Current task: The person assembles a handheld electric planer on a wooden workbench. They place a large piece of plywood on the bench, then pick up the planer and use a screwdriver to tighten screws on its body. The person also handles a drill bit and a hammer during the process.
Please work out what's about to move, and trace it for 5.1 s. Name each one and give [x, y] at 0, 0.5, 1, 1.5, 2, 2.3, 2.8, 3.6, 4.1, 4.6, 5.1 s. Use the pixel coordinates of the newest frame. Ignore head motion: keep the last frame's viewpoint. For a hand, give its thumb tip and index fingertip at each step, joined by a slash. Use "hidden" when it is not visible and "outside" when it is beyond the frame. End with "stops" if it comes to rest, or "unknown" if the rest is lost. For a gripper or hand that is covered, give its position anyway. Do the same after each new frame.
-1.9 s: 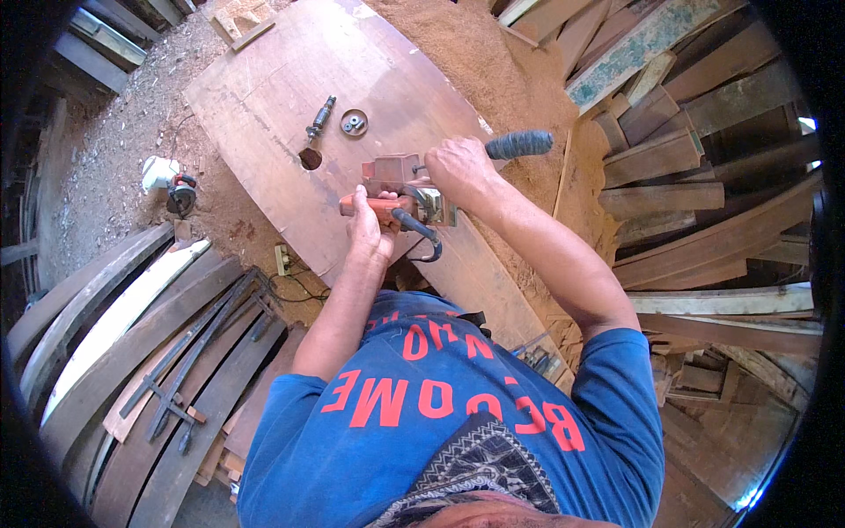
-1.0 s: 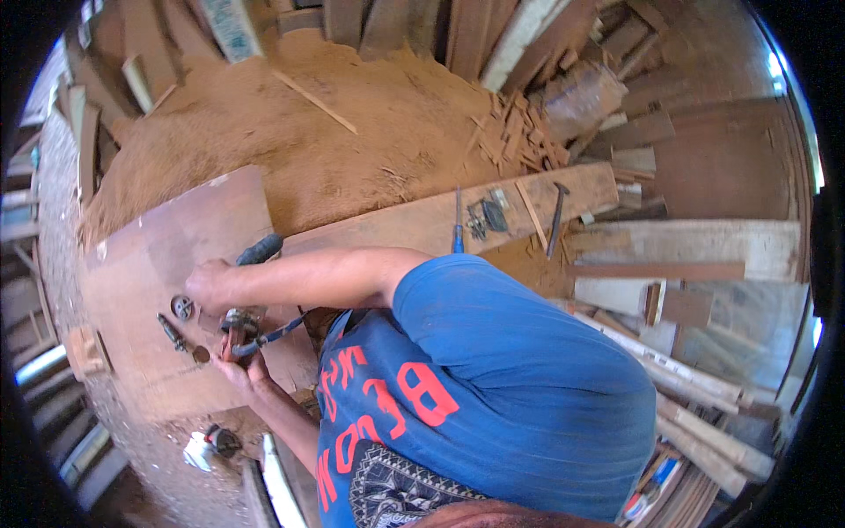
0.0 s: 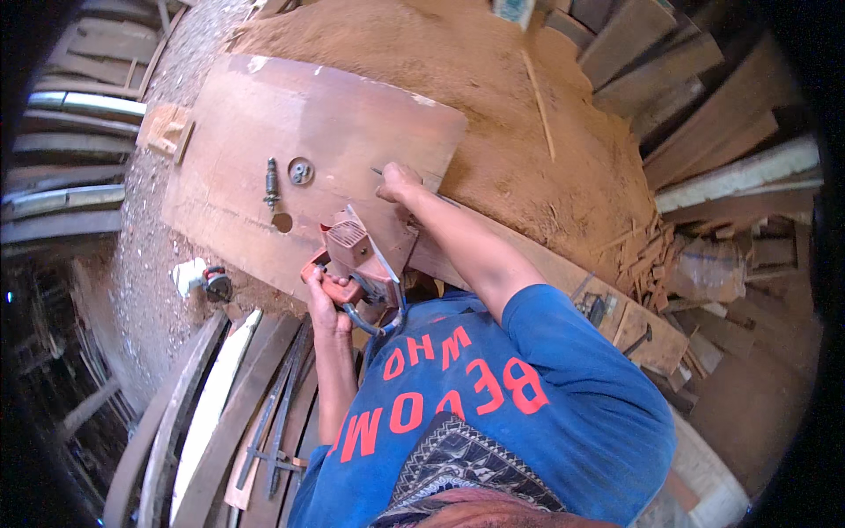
orange electric planer: [354, 264] [345, 268] [340, 265] [340, 270] [332, 265] [331, 260] [334, 260] [333, 264] [346, 269] [352, 267] [347, 262]
large screwdriver with dark grey handle: [392, 181] [393, 147] [425, 170] [440, 230] [453, 233] [461, 236] stops
black drive belt: [597, 310] [597, 310] [597, 310] [597, 310] [597, 310] [597, 310] [594, 311] [600, 316] [464, 201] [319, 132] [326, 148]
left hand: [315, 268]/[325, 270] [309, 277]/[317, 276] [301, 272]/[311, 273] [302, 272]/[310, 272] [297, 266]/[306, 271] [297, 259]/[306, 267] [297, 257]/[304, 266] [297, 263]/[306, 268] [308, 269]/[317, 271] [315, 278]/[330, 281] [313, 275]/[322, 275]
right hand: [387, 189]/[390, 182] [386, 156]/[391, 151] [413, 169]/[411, 151] [447, 233]/[442, 226] [461, 249]/[468, 231] [548, 270]/[562, 261] [584, 314]/[595, 318] [604, 324]/[605, 319] [485, 200]/[481, 195] [340, 135]/[336, 132] [398, 163]/[392, 154]

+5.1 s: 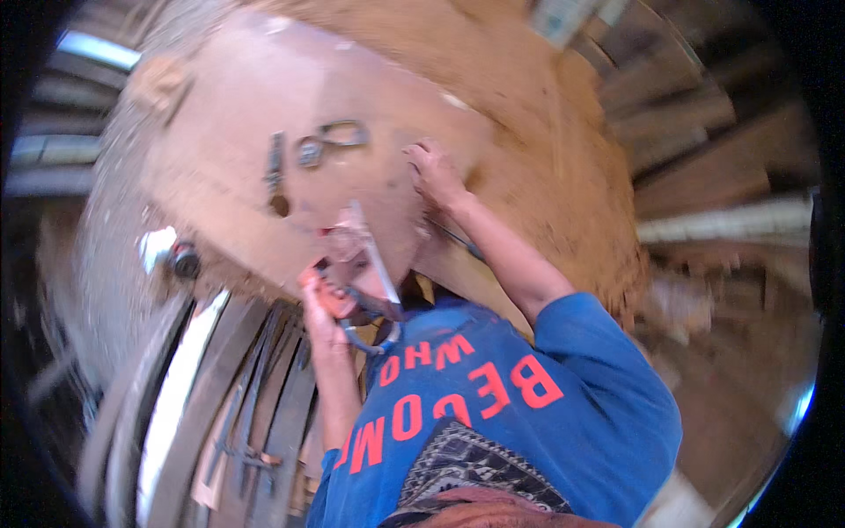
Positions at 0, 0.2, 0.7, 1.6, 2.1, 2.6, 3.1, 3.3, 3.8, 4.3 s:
orange electric planer: [350, 264] [339, 270] [320, 265] [326, 258] [361, 270] [359, 277] [357, 276] [360, 276] [344, 277] [336, 259]
metal bearing housing: hidden hidden [566, 323] [596, 317] [476, 189] [350, 166] [362, 111] stops
left hand: [311, 276]/[320, 275] [295, 274]/[305, 271] [281, 264]/[295, 264] [288, 264]/[295, 267] [320, 282]/[329, 283] [321, 287]/[336, 290] [321, 288]/[337, 293] [321, 287]/[337, 291] [310, 286]/[317, 283] [300, 278]/[305, 276]
right hand: [414, 162]/[409, 151] [566, 228]/[569, 220] [557, 324]/[568, 323] [588, 315]/[597, 314] [476, 197]/[480, 182] [363, 170]/[357, 152] [371, 114]/[369, 97] [391, 118]/[393, 98] [517, 262]/[523, 250] [537, 305]/[541, 309]

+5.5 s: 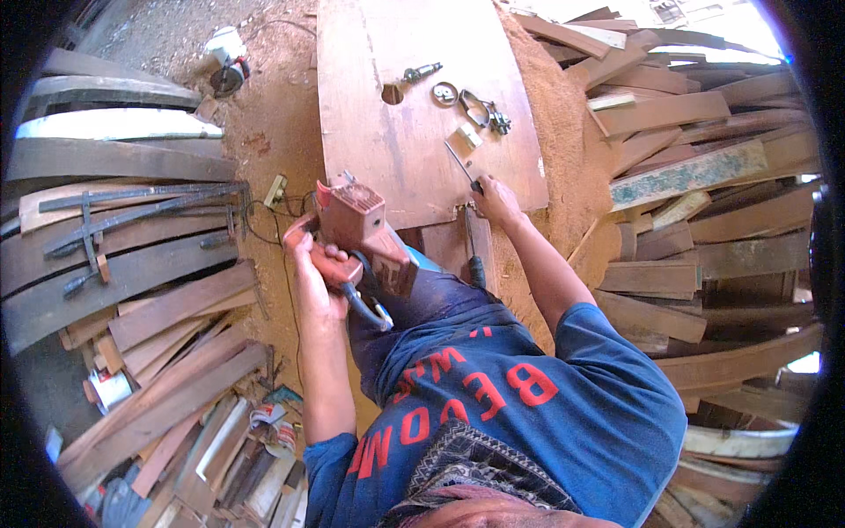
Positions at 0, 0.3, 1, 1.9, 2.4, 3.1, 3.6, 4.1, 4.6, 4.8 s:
orange electric planer: [354, 240] [364, 205] [399, 155] [400, 160] [400, 160] [400, 160] [400, 160] [400, 160] hidden hidden
large screwdriver with dark grey handle: [475, 260] [475, 260] [487, 228] [506, 209] [477, 185] [471, 171] [471, 171] hidden hidden hidden
blue-handled screwdriver: [470, 178] [466, 186] [484, 163] [484, 163] [484, 163] [483, 151] [487, 155] hidden hidden hidden
left hand: [303, 236]/[316, 233] [344, 191]/[350, 199] [412, 173]/[391, 167] [363, 401]/[360, 398] [358, 403]/[358, 401] [323, 419]/[318, 416] [333, 395]/[329, 393] [363, 405]/[362, 406] [358, 425]/[363, 426] [356, 427]/[364, 425]
right hand: [475, 196]/[481, 187] [476, 208]/[481, 194] [479, 244]/[480, 231] [503, 219]/[504, 204] [482, 180]/[484, 165] [473, 147]/[478, 146] [505, 123]/[505, 125] [294, 100]/[290, 97] [304, 436]/[301, 433] [300, 455]/[297, 448]

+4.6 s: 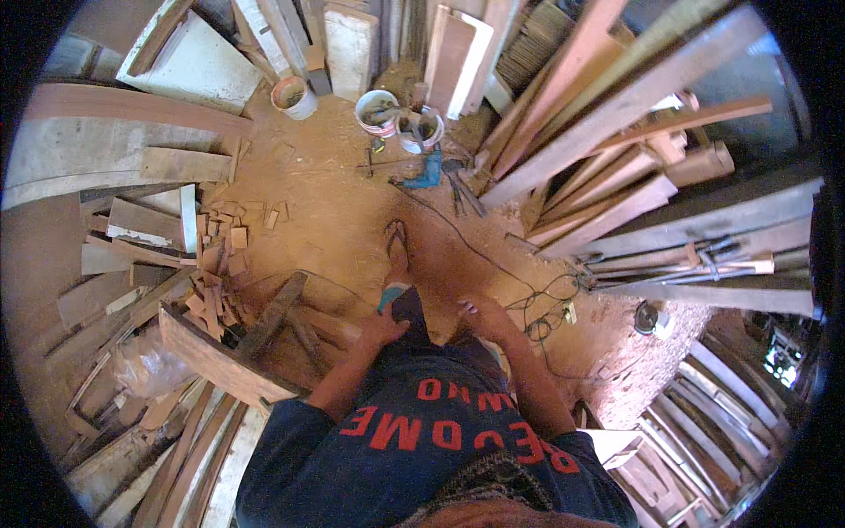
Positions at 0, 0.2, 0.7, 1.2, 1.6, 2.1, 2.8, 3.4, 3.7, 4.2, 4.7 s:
black pincers with a flat wooden stick: hidden hidden hidden hidden hidden [370, 135] [364, 134] [357, 152] [355, 154] [325, 162] [327, 161]
left hand: [408, 324]/[385, 304] [402, 315]/[382, 299] [351, 244]/[324, 232] [299, 213]/[283, 200] [288, 206]/[274, 197] [335, 156]/[335, 160] [359, 128]/[359, 136] [345, 133]/[342, 134] [350, 139]/[342, 143] [333, 148]/[327, 147] [334, 148]/[324, 149]
right hand: [469, 313]/[467, 301] [452, 288]/[453, 277] [425, 210]/[429, 205] [371, 124]/[375, 108] [381, 135]/[382, 122] [370, 156]/[385, 145] [358, 158]/[378, 146] [360, 178]/[374, 162] [349, 171]/[366, 159] [365, 125]/[368, 126] [367, 139]/[369, 142]

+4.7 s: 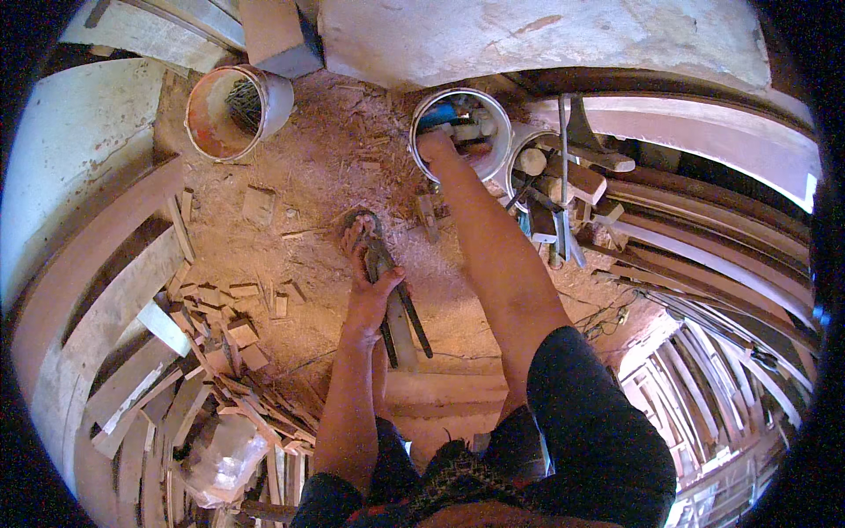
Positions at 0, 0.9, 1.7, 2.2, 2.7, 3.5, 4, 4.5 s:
black pincers with a flat wooden stick: [392, 297] [452, 183] hidden hidden hidden hidden hidden hidden
small red screwdriver with clear handle: hidden [546, 247] [600, 483] hidden hidden hidden hidden hidden
left hand: [402, 268]/[365, 240] [471, 159]/[430, 125] [575, 477]/[572, 466] outside outside outside outside outside
right hand: [422, 155]/[424, 156] [565, 271]/[561, 266] [618, 476]/[612, 465] outside unknown

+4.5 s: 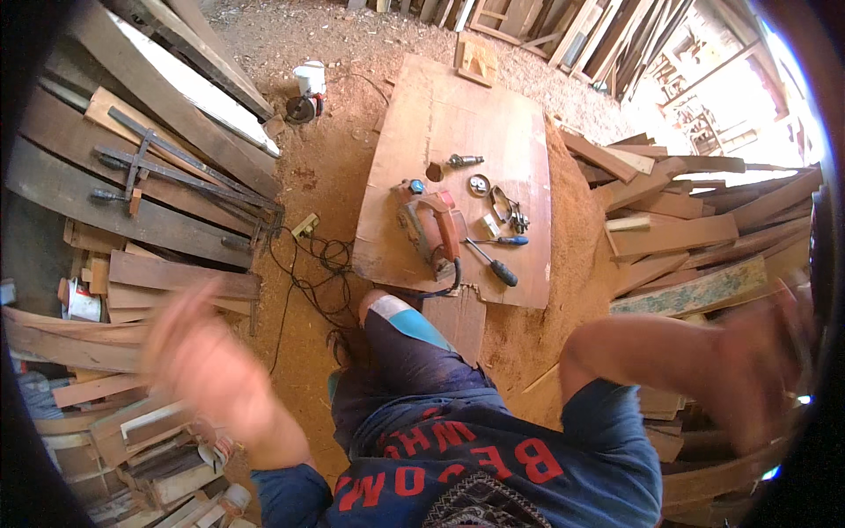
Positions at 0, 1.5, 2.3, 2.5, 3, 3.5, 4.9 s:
orange electric planer: [430, 227] [422, 410] [420, 382] [421, 379] [449, 377] [411, 374] [418, 374]
small red screwdriver with clear handle: hidden [503, 364] [510, 347] [515, 339] [535, 319] [475, 354] [481, 332]
left hand: [206, 335]/[183, 285] [367, 415]/[376, 406] [372, 377]/[375, 377] [373, 374]/[374, 375] [404, 372]/[413, 368] [361, 366]/[368, 368] [366, 365]/[377, 367]
right hand: [795, 331]/[803, 330] [520, 378]/[510, 363] [514, 352]/[525, 336] [519, 343]/[530, 327] [554, 318]/[558, 304] [479, 362]/[488, 347] [480, 334]/[487, 319]

